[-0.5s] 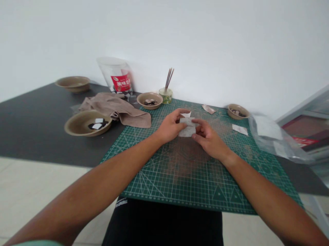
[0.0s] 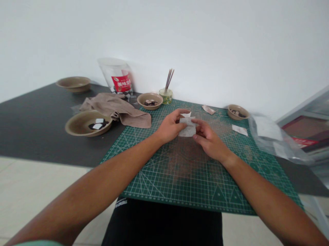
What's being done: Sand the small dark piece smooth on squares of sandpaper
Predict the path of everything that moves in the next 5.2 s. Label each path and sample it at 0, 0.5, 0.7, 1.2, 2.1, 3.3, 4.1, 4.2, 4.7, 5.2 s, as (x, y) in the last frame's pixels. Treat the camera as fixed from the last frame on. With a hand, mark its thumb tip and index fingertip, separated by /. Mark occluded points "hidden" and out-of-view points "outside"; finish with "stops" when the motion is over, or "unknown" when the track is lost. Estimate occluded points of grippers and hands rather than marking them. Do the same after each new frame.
left hand: (188, 127)/(190, 114) (173, 111)/(175, 104) (177, 111)/(179, 109) (185, 114)/(183, 121) (182, 118)/(181, 111) (183, 118)/(182, 111) (186, 122)/(187, 115) (186, 122)/(187, 115) (188, 120)/(188, 117) (189, 120)/(188, 119)
right hand: (194, 137)/(191, 121) (194, 135)/(192, 121) (194, 135)/(192, 121) (194, 134)/(193, 120) (194, 134)/(195, 130) (201, 123)/(197, 127) (198, 126)/(199, 133) stops

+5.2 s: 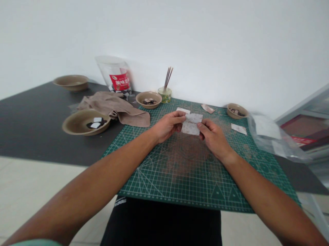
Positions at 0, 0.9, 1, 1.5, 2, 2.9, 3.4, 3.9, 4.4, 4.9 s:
grey square of sandpaper: (192, 124) (193, 125) (193, 126) (194, 128) (194, 129) (199, 126) (196, 121) stops
left hand: (188, 119)/(186, 118) (187, 124)/(188, 120) (187, 124)/(188, 120) (187, 125)/(187, 122) (188, 124)/(191, 121) (189, 129)/(194, 119) (189, 124)/(194, 119) (195, 127)/(194, 123) (194, 123)/(190, 122) (195, 124)/(194, 113)
right hand: (198, 123)/(198, 130) (200, 126)/(196, 125) (201, 126)/(196, 124) (202, 127)/(198, 125) (203, 128)/(200, 127) (207, 122)/(204, 119) (205, 121)/(201, 120) (200, 124)/(203, 122) (202, 122)/(203, 123) (200, 123)/(203, 118)

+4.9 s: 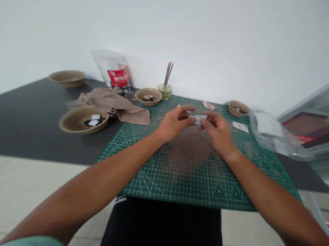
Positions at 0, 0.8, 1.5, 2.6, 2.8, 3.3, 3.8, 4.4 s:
grey square of sandpaper: (198, 120) (192, 135) (190, 136) (189, 136) (189, 136) stops
left hand: (196, 121)/(196, 110) (189, 134)/(188, 131) (185, 136)/(185, 137) (186, 136)/(188, 130) (187, 137)/(185, 133) (188, 140)/(189, 136) stops
right hand: (202, 121)/(205, 115) (196, 133)/(197, 135) (195, 134)/(193, 135) (194, 136)/(194, 138) stops

